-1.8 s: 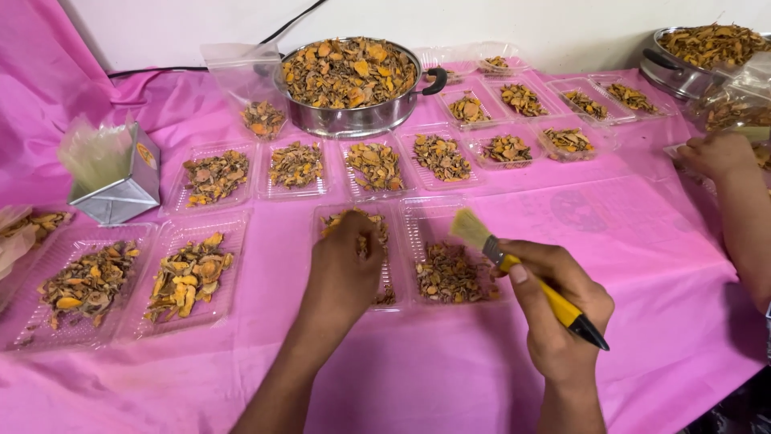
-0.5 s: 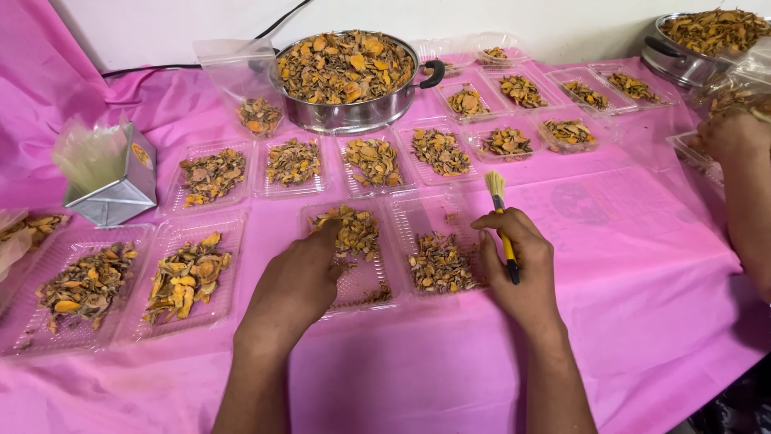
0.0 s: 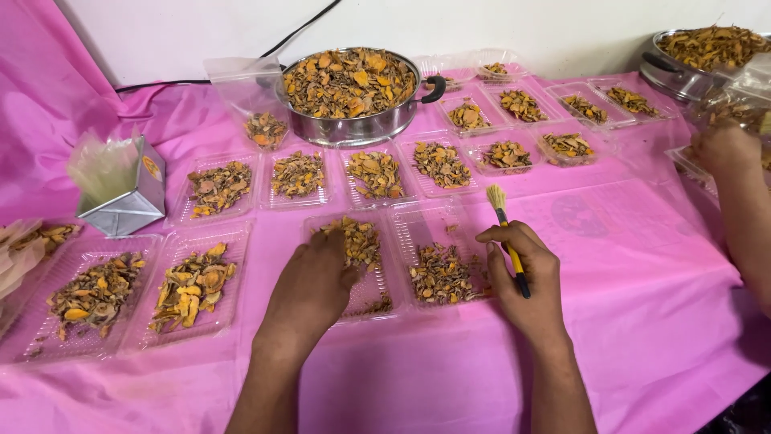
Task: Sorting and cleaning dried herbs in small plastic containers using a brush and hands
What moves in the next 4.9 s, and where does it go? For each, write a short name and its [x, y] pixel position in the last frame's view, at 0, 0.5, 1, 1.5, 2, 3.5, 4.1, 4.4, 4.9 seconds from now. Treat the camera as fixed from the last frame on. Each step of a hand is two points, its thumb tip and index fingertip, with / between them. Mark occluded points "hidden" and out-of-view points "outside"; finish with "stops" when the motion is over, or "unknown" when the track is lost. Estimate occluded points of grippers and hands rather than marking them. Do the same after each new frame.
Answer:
yellow-handled paintbrush: [508, 242] [505, 242] [508, 244] [461, 255] [495, 244] [491, 308] [506, 291] [483, 258] [488, 267]
small dried herb slice: hidden hidden hidden hidden [441, 264] [410, 245] [416, 252] [428, 266] [433, 265]
left hand: [354, 274]/[342, 248] [375, 264]/[350, 236] [372, 259]/[362, 254] [406, 266]/[393, 267] [431, 274]/[434, 271] [407, 256]/[405, 264] [411, 263]/[407, 274] [424, 276]/[427, 281] [428, 270]/[429, 282]
right hand: [491, 248]/[477, 241] [485, 249]/[473, 240] [490, 248]/[465, 241] [436, 299]/[422, 291] [452, 270]/[449, 268] [506, 321]/[488, 286] [501, 278]/[480, 261] [439, 273]/[434, 257] [444, 280]/[438, 272]

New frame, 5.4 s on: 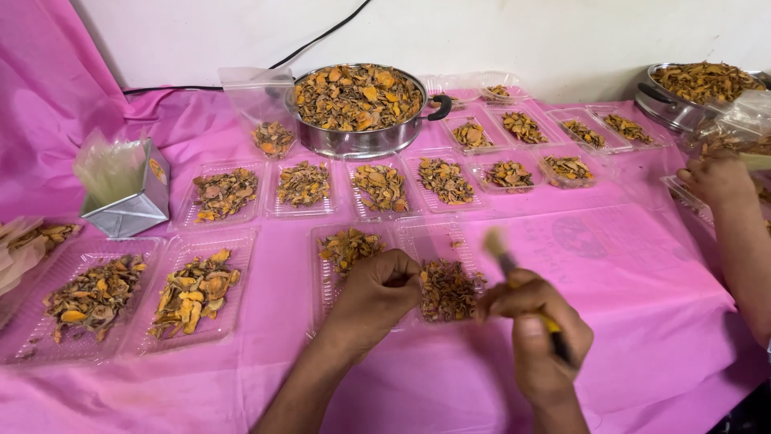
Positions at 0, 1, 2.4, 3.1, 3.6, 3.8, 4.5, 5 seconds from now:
yellow-handled paintbrush: [528, 295] [537, 287] [475, 250] [490, 254] [479, 262] [499, 271] [486, 329] [477, 268]
small dried herb slice: hidden hidden hidden [436, 276] [430, 285] [420, 277] [414, 273] [424, 278]
left hand: [412, 291]/[413, 293] [355, 250]/[350, 271] [393, 267]/[389, 280] [429, 284]/[435, 285] [425, 287]/[422, 295] [409, 296]/[404, 294] [408, 285]/[403, 288] [414, 302]/[411, 298]
right hand: [528, 317]/[496, 318] [540, 295]/[506, 297] [468, 290]/[455, 296] [449, 284]/[442, 276] [439, 290]/[434, 284] [504, 300]/[492, 242] [517, 337]/[476, 321] [466, 284]/[454, 264]

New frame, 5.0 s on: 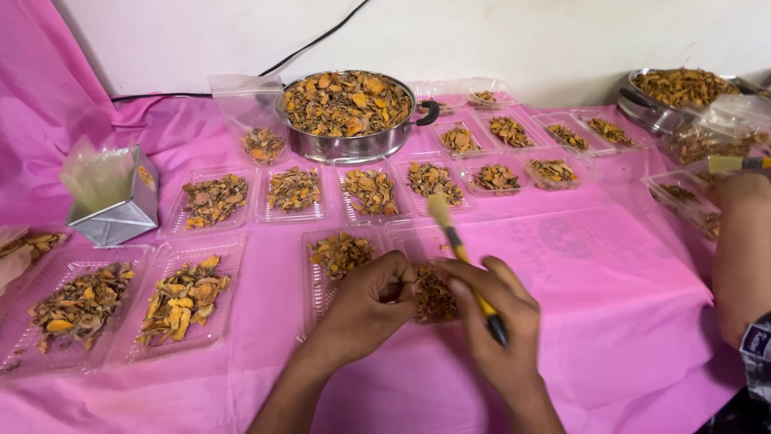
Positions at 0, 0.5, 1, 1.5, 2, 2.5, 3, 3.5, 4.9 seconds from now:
yellow-handled paintbrush: [466, 268] [463, 279] [462, 283] [465, 284] [509, 320] [485, 333] [500, 270] [465, 247] [466, 257]
small dried herb slice: [416, 278] [425, 279] [427, 283] [433, 283] [425, 274] [414, 271] hidden hidden hidden
left hand: [406, 303]/[403, 299] [409, 284]/[413, 292] [423, 285]/[429, 292] [429, 289]/[430, 303] [422, 284]/[420, 296] [410, 280]/[412, 294] [338, 251]/[335, 275] [352, 258]/[355, 258] [421, 281]/[422, 290]
right hand: [456, 283]/[444, 264] [440, 288]/[438, 285] [433, 294]/[436, 290] [435, 295]/[437, 294] [527, 328]/[510, 298] [498, 340]/[474, 333] [491, 281]/[476, 277] [449, 290]/[441, 286] [454, 259]/[439, 256]

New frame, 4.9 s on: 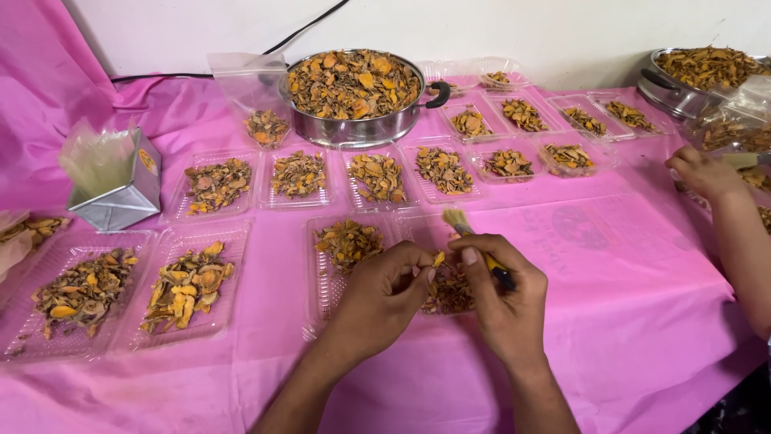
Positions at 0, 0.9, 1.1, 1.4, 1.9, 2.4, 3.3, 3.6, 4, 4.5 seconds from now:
yellow-handled paintbrush: [479, 250] [497, 309] [528, 313] [522, 293] [469, 261] [475, 271] [543, 246] [505, 224] [492, 223] [488, 224]
small dried herb slice: [438, 259] [418, 249] [418, 245] [424, 248] [438, 269] [429, 266] hidden hidden hidden hidden
left hand: [431, 273]/[432, 283] [418, 267]/[414, 266] [415, 261]/[410, 263] [418, 265]/[415, 271] [434, 279]/[437, 280] [425, 281]/[421, 285] [360, 239]/[362, 260] [367, 245]/[371, 249] [392, 249]/[385, 268] [404, 258]/[396, 272]
right hand: [468, 252]/[451, 247] [508, 312]/[496, 303] [546, 317]/[527, 308] [532, 290]/[520, 287] [449, 277]/[441, 271] [457, 279]/[449, 273] [534, 253]/[516, 244] [488, 264]/[469, 258] [483, 270]/[469, 273] [475, 267]/[464, 271]

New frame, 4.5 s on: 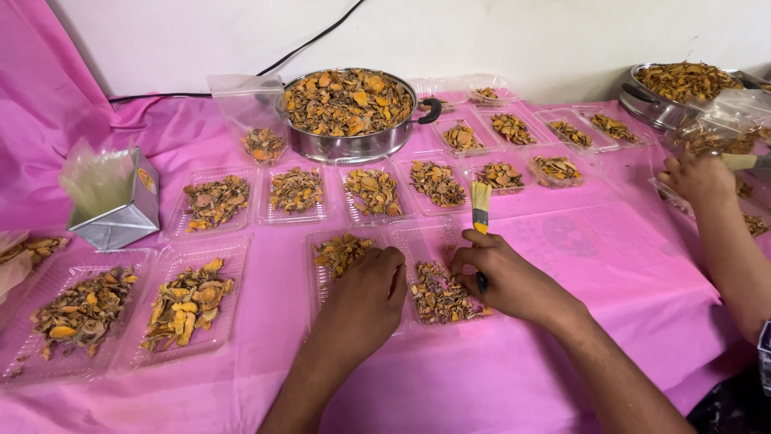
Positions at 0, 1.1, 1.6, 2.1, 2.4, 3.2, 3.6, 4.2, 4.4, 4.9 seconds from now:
yellow-handled paintbrush: [481, 236] [458, 261] [461, 267] [456, 272] [474, 301] [446, 265] [454, 267] [485, 288] [475, 319] [482, 317]
small dried herb slice: hidden [414, 282] [417, 276] [415, 281] [406, 266] [412, 271] [425, 276] [413, 272] [397, 262] [398, 260]
left hand: [400, 271]/[393, 286] [413, 289]/[408, 295] [411, 282]/[412, 295] [410, 292]/[402, 301] [396, 281]/[396, 287] [409, 274]/[403, 287] [417, 280]/[423, 287] [411, 280]/[406, 293] [394, 276]/[399, 285] [389, 276]/[395, 280]
right hand: [469, 278]/[459, 283] [422, 283]/[417, 279] [420, 286]/[421, 293] [422, 288]/[421, 301] [506, 310]/[467, 272] [434, 288]/[420, 272] [442, 284]/[432, 280] [486, 292]/[480, 267] [479, 325]/[459, 306] [488, 327]/[470, 299]

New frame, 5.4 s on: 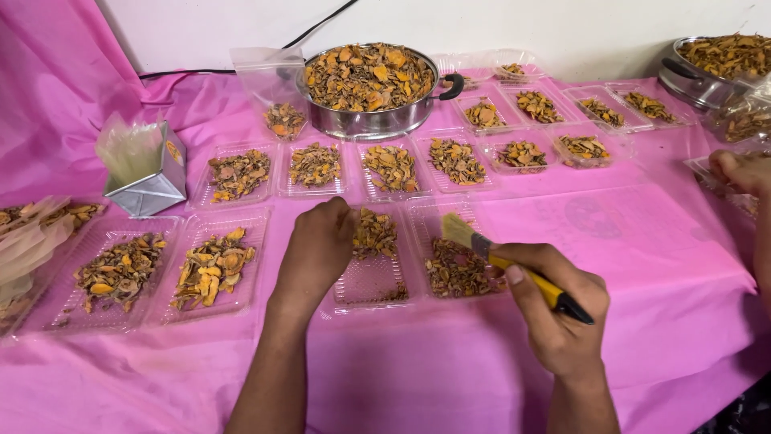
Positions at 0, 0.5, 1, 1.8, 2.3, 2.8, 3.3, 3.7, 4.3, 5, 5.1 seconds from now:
yellow-handled paintbrush: [514, 266] [527, 216] [528, 219] [513, 224] [497, 238] [504, 244] [508, 301] [494, 305] [459, 239] [464, 244] [467, 246]
small dried herb slice: hidden hidden hidden [470, 251] [445, 258] [428, 251] [414, 240] [412, 241] [420, 252] [437, 252] [432, 252]
left hand: [351, 213]/[345, 238] [370, 261]/[400, 242] [421, 279]/[428, 269] [449, 262]/[462, 257] [434, 263]/[444, 263] [418, 259]/[416, 264] [400, 255]/[394, 259] [401, 255]/[393, 259] [410, 261]/[410, 268] [428, 271]/[427, 279] [423, 273]/[417, 278]
right hand: [512, 269]/[498, 253] [513, 257]/[475, 246] [507, 273]/[487, 267] [478, 248]/[468, 248] [447, 260]/[445, 252] [489, 241]/[472, 210] [525, 300]/[496, 280] [511, 313]/[489, 282] [437, 261]/[431, 244] [442, 259]/[438, 253] [444, 257]/[436, 244]

